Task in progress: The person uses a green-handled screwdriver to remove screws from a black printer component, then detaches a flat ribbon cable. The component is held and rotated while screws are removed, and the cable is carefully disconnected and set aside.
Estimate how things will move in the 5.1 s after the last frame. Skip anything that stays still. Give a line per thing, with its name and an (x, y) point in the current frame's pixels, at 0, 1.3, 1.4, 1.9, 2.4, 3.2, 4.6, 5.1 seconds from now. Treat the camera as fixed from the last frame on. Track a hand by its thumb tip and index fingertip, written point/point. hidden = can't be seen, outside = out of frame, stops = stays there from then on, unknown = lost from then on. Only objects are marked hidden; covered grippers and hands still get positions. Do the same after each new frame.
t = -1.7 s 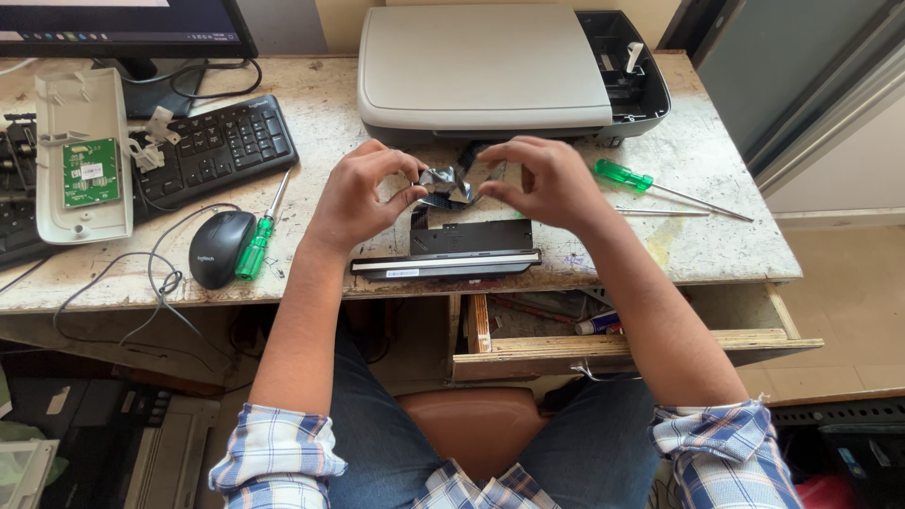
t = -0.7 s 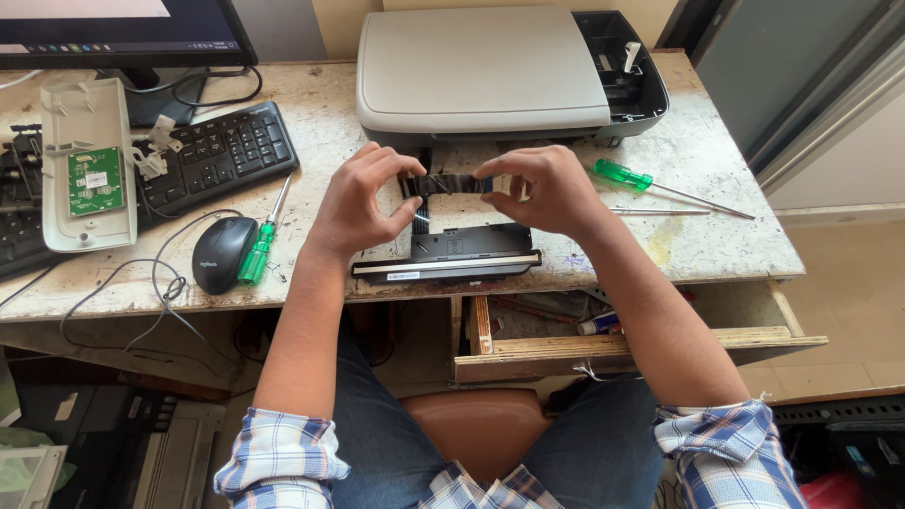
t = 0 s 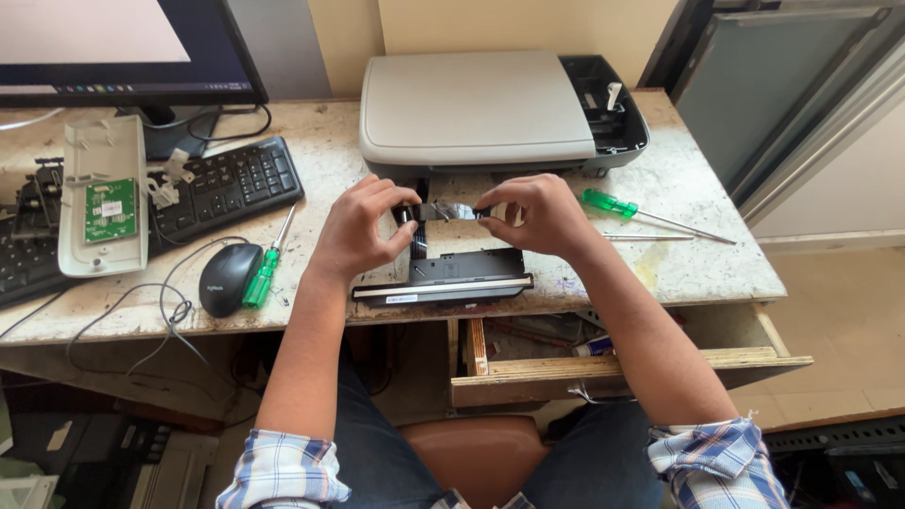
black flat ribbon cable: (440, 212) (454, 207) (454, 209) (452, 208) (447, 208) (447, 208) (440, 188) (436, 186)
left hand: (410, 224)/(413, 205) (421, 209)/(418, 207) (422, 209)/(419, 208) (422, 209)/(418, 208) (420, 207)/(416, 205) (407, 208)/(423, 196) (385, 179)/(392, 172) (386, 183)/(399, 176)
right hand: (482, 222)/(480, 209) (498, 215)/(501, 214) (498, 215)/(501, 214) (496, 216)/(501, 216) (494, 214)/(497, 216) (494, 215)/(496, 215) (520, 205)/(513, 198) (514, 208)/(508, 196)

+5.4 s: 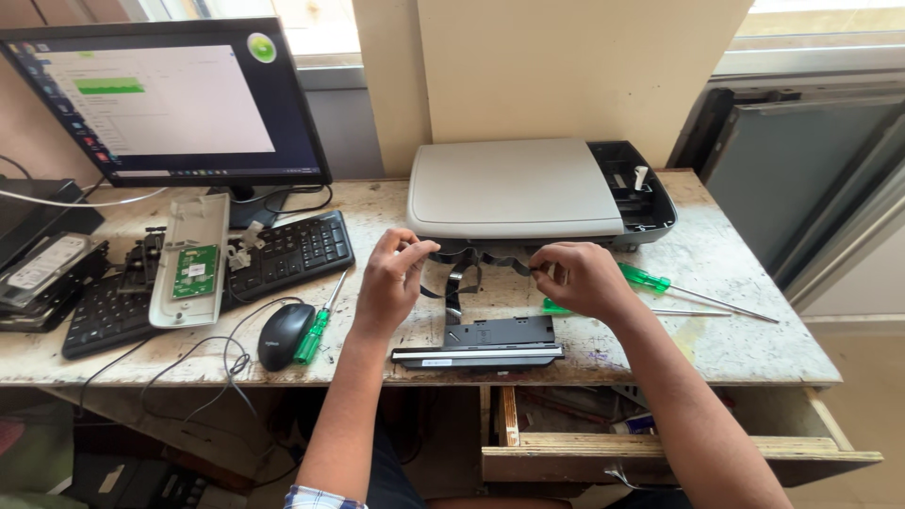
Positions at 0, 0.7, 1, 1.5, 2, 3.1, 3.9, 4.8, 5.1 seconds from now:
black scanner bar assembly: (477, 355) (477, 355) (477, 355) (477, 355) (477, 355) (474, 357) (470, 324) (471, 322) (476, 319)
black flat ribbon cable: (470, 256) (469, 250) (471, 255) (477, 280) (467, 271) (461, 281) (464, 263) (467, 263) (479, 252)
black plastic cover plate: (499, 332) (499, 332) (499, 332) (499, 332) (499, 332) (499, 332) (489, 307) (490, 299) (494, 280)
left hand: (427, 256)/(437, 247) (431, 259)/(437, 246) (445, 266)/(441, 251) (446, 272)/(442, 265) (456, 300)/(451, 284) (443, 288)/(452, 281) (444, 276)/(449, 274) (448, 296)/(460, 274) (465, 327)/(446, 293)
right hand: (541, 277)/(534, 265) (540, 278)/(527, 258) (540, 276)/(529, 263) (530, 278)/(523, 267) (509, 317)/(509, 298) (522, 370)/(482, 303) (494, 348)/(477, 296) (486, 313)/(481, 287) (492, 296)/(487, 268)

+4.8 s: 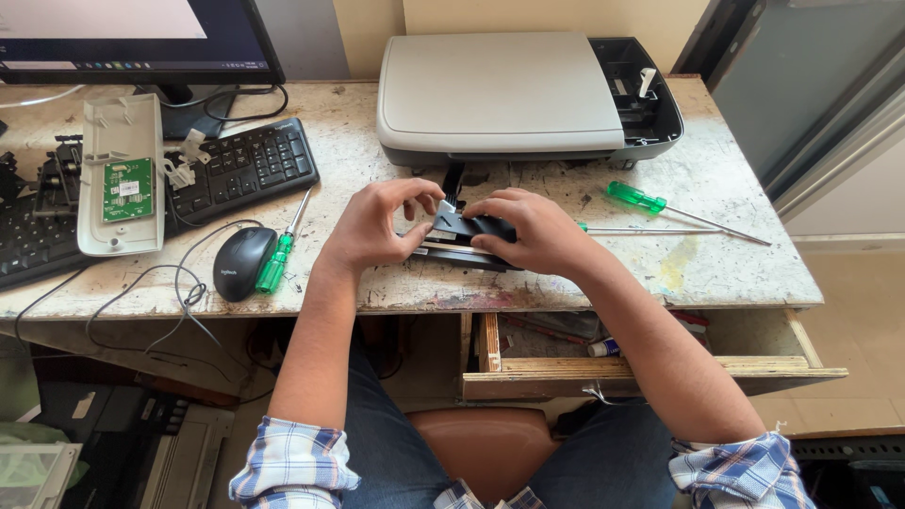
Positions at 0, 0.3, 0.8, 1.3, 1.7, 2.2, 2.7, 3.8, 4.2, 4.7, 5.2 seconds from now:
black scanner bar assembly: (455, 253) (461, 250) (464, 246) (462, 243) (461, 242) (459, 238) (461, 233) stops
black flat ribbon cable: (451, 187) (465, 175) (494, 151) (452, 177) stops
black plastic cover plate: (477, 228) (482, 206) (522, 192) (485, 219) (484, 215) (488, 204) (489, 181) (500, 181) stops
left hand: (429, 226)/(443, 200) (449, 261)/(427, 222) (441, 270)/(433, 236) (443, 263)/(437, 228) (443, 261)/(433, 221) (446, 260)/(439, 203) (449, 253)/(442, 201) (456, 241)/(440, 202) (457, 239)/(439, 203) stops
right hand: (473, 245)/(468, 215) (480, 226)/(474, 193) (521, 200)/(513, 143) (517, 204)/(515, 159) (498, 238)/(496, 201) (499, 232)/(495, 195) (509, 199)/(504, 183) (518, 188)/(510, 177) stops

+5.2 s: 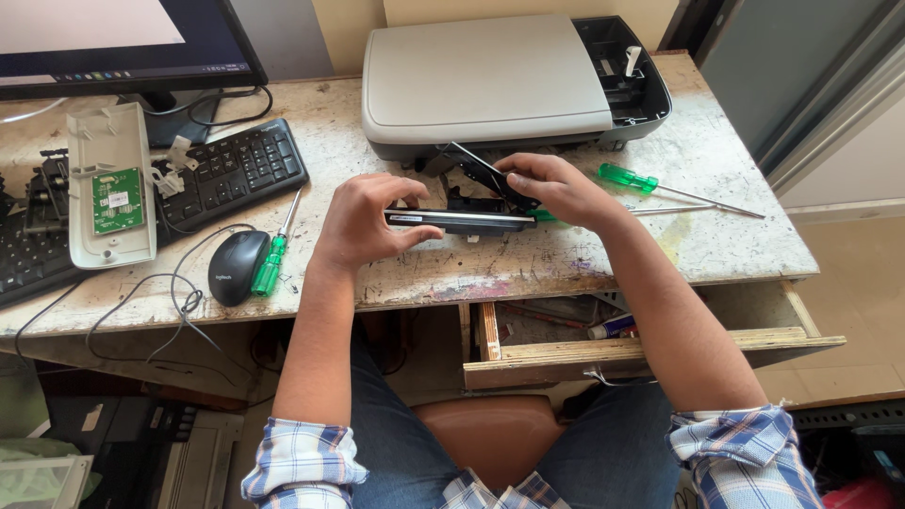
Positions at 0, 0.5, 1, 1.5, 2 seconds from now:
black plastic cover plate: (488, 171) (480, 174) (478, 177) (477, 183) (468, 193)
left hand: (442, 237)/(426, 201) (437, 244)/(424, 204) (431, 245)/(421, 213) (431, 248)/(419, 215) (439, 245)/(416, 219)
right hand: (507, 179)/(494, 171) (504, 183)/(492, 170) (501, 196)/(496, 163) (494, 209)/(490, 170) (508, 183)/(500, 172)

